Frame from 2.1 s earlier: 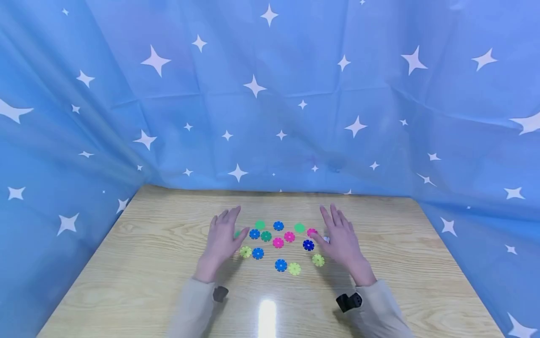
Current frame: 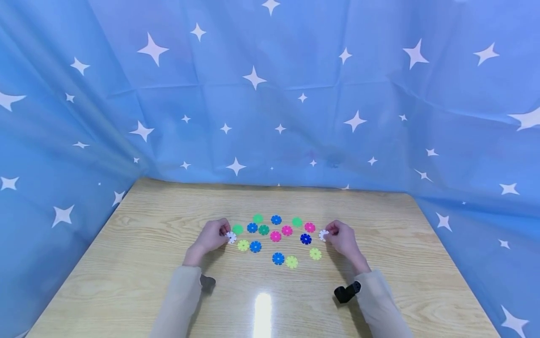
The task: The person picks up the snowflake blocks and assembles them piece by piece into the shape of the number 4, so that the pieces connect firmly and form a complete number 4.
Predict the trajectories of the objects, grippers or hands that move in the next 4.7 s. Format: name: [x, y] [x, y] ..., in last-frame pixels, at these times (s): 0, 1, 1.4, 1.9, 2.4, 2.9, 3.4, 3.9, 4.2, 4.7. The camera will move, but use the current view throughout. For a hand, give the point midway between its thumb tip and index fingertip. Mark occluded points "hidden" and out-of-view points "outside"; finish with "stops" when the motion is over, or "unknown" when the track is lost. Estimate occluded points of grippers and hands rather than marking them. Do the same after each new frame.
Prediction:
white snowflake block: [231, 238] [254, 230] [265, 231] [270, 231] [271, 232] [274, 230] [277, 228] [272, 222] [266, 221] [262, 219]
white snowflake block: [323, 235] [294, 232] [285, 231] [281, 232] [280, 233] [282, 231] [284, 228] [280, 223] [275, 221] [271, 220]
left hand: [234, 237] [260, 232] [271, 233] [275, 232] [276, 233] [280, 232] [283, 229] [279, 222] [273, 221] [269, 220]
right hand: [332, 234] [305, 231] [296, 231] [291, 232] [290, 232] [293, 230] [294, 228] [294, 223] [306, 219] [317, 219]

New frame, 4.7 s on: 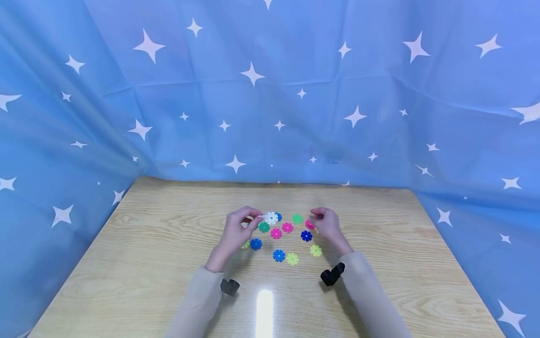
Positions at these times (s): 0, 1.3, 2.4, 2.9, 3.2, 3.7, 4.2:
pink snowflake block: [310, 224] [310, 222] [305, 218] [290, 218] [284, 219] stops
right hand: [318, 217] [317, 224] [314, 219] [300, 220] [295, 220] stops

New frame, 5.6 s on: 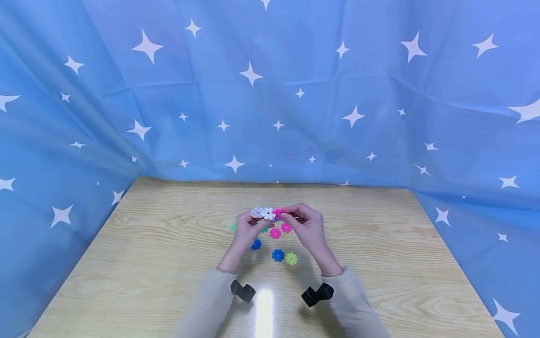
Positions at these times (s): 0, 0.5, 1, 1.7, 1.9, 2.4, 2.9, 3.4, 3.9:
white snowflake block: [257, 213] [243, 210] [231, 208] [230, 207] [231, 208] [233, 209] [236, 209] [238, 211] [240, 213]
white snowflake block: [268, 213] [254, 210] [242, 207] [241, 207] [243, 207] [245, 207] [248, 209] [249, 210] [252, 212]
pink snowflake block: [278, 212] [265, 210] [254, 205] [253, 205] [254, 205] [256, 206] [259, 208] [260, 209] [262, 211]
pink snowflake block: [286, 227] [286, 227] [286, 227] [286, 226] [285, 227] [278, 217] [272, 209] stops
left hand: [278, 217] [267, 214] [255, 210] [255, 210] [256, 210] [257, 211] [261, 213] stops
right hand: [288, 213] [287, 212] [291, 225] [292, 228] [292, 226] [288, 214] [284, 207] [283, 207] [280, 209]

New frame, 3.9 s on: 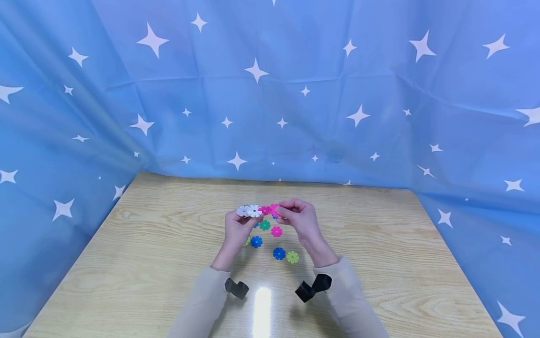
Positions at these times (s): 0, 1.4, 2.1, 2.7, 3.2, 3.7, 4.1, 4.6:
white snowflake block: [243, 211] [230, 204] [230, 203] [231, 204] [235, 205] stops
white snowflake block: [255, 210] [242, 203] [241, 202] [243, 203] [246, 205] [251, 206] stops
pink snowflake block: [265, 209] [252, 201] [252, 200] [252, 201] [257, 203] [261, 205] stops
pink snowflake block: [275, 209] [263, 201] [263, 200] [264, 201] [269, 203] [272, 206] stops
yellow-green snowflake block: [314, 250] [314, 250] [316, 247] [315, 245] [303, 226] [290, 211] [286, 207] [284, 206]
left hand: [266, 214] [257, 206] [256, 205] [257, 206] [262, 207] [265, 210] stops
right hand: [283, 208] [319, 234] [324, 250] [326, 245] [314, 227] [302, 212] [299, 209] [295, 208]

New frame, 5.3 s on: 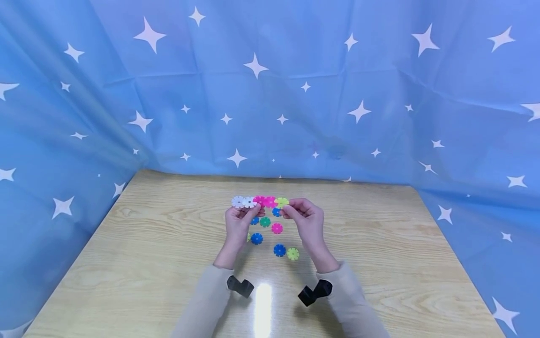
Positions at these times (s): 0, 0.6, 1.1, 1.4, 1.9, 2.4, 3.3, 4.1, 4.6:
white snowflake block: [238, 202] [233, 203] [223, 207] [216, 205] [214, 204] [214, 204] [215, 204] [216, 204] [220, 204]
white snowflake block: [249, 202] [243, 203] [234, 205] [227, 204] [225, 202] [225, 203] [226, 204] [228, 203] [232, 205]
pink snowflake block: [259, 201] [254, 201] [244, 204] [237, 202] [235, 201] [235, 201] [236, 202] [238, 202] [242, 204]
pink snowflake block: [270, 202] [265, 202] [255, 204] [248, 202] [246, 201] [246, 201] [247, 202] [249, 202] [253, 205]
yellow-green snowflake block: [282, 203] [276, 202] [267, 203] [260, 201] [258, 200] [258, 201] [259, 202] [260, 202] [265, 204]
yellow-green snowflake block: [293, 253] [293, 253] [293, 253] [293, 253] [293, 253] [293, 252] [297, 251] [294, 242] [286, 214]
right hand: [292, 206] [287, 205] [284, 211] [292, 229] [298, 251] [300, 255] [301, 255] [302, 240] [295, 210]

